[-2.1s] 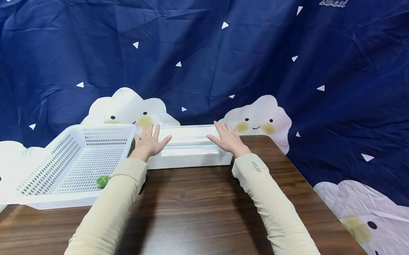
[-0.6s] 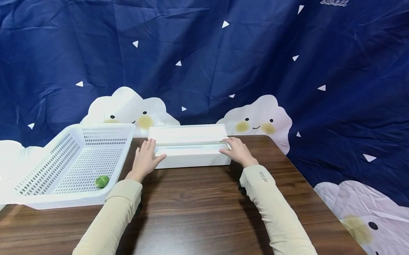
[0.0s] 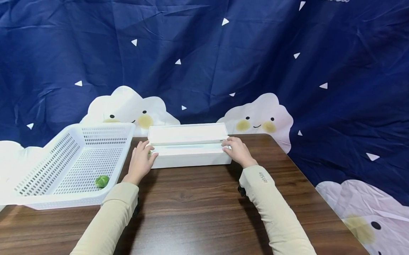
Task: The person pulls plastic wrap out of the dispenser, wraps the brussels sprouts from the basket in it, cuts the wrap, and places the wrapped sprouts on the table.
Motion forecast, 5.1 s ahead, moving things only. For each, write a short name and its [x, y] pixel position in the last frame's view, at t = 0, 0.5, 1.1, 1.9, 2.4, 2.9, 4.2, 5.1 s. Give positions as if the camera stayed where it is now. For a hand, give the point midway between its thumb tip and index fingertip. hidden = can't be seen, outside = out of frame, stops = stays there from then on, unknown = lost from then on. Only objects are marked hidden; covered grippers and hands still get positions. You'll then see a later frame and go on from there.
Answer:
left hand: [160, 151] [158, 151] [158, 147] [157, 146] [157, 146] [157, 146] [157, 144] [156, 141]
right hand: [227, 147] [228, 147] [229, 146] [228, 146] [232, 147] [231, 148] [230, 143] [231, 139]

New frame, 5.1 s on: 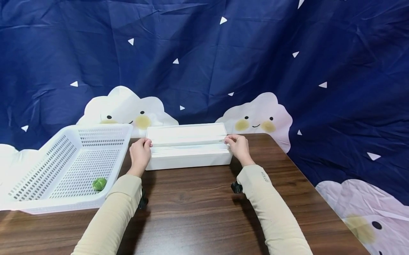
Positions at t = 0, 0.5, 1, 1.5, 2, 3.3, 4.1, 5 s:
clear plastic wrap sheet: [189, 144] [188, 141] [189, 138] [189, 135] [189, 133] [189, 137] [188, 151] [190, 173]
left hand: [155, 142] [153, 138] [151, 132] [149, 126] [147, 122] [142, 127] [142, 155] [145, 192]
right hand: [230, 139] [232, 135] [234, 130] [236, 125] [239, 121] [247, 126] [251, 154] [250, 181]

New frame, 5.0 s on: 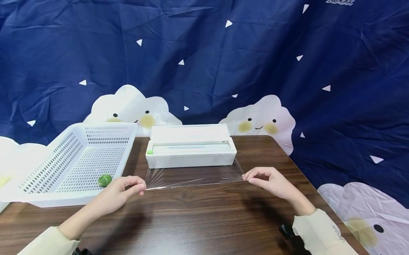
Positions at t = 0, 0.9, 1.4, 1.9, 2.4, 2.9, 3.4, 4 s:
clear plastic wrap sheet: [194, 171] [193, 182] stops
left hand: [150, 188] [155, 208] [157, 209] [160, 208] [159, 209] [157, 209] [159, 209] [156, 208]
right hand: [253, 180] [242, 195] [240, 202] stops

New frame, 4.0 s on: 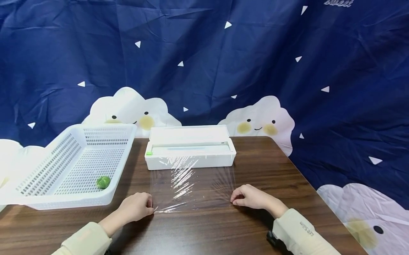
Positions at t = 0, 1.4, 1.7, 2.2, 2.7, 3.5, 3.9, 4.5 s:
left hand: [155, 210] [160, 204] [163, 198] [160, 179] [141, 158] [107, 153] [108, 159] [108, 171]

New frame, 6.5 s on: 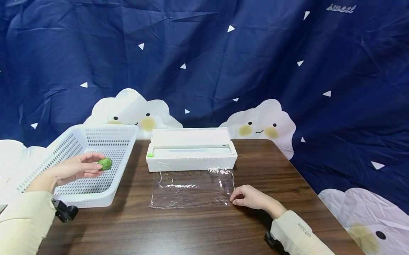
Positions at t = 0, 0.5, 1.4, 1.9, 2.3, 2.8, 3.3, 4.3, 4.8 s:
green brussels sprout: [105, 164] [120, 150] [164, 152] [179, 158] [187, 164] [193, 178] [195, 189] stops
left hand: [108, 163] [123, 149] [168, 149] [183, 156] [191, 163] [198, 177] [201, 187] [203, 188] [190, 184]

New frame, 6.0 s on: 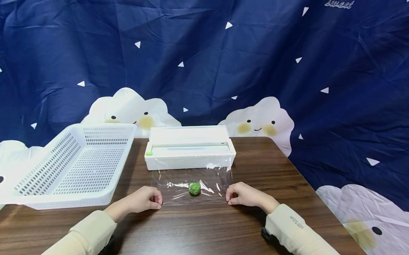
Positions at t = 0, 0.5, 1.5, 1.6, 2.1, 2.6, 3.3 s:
left hand: [165, 206] [165, 201] [166, 190] [166, 190] [167, 186] [168, 184] [171, 185]
right hand: [234, 203] [235, 200] [233, 188] [233, 187] [232, 186] stops

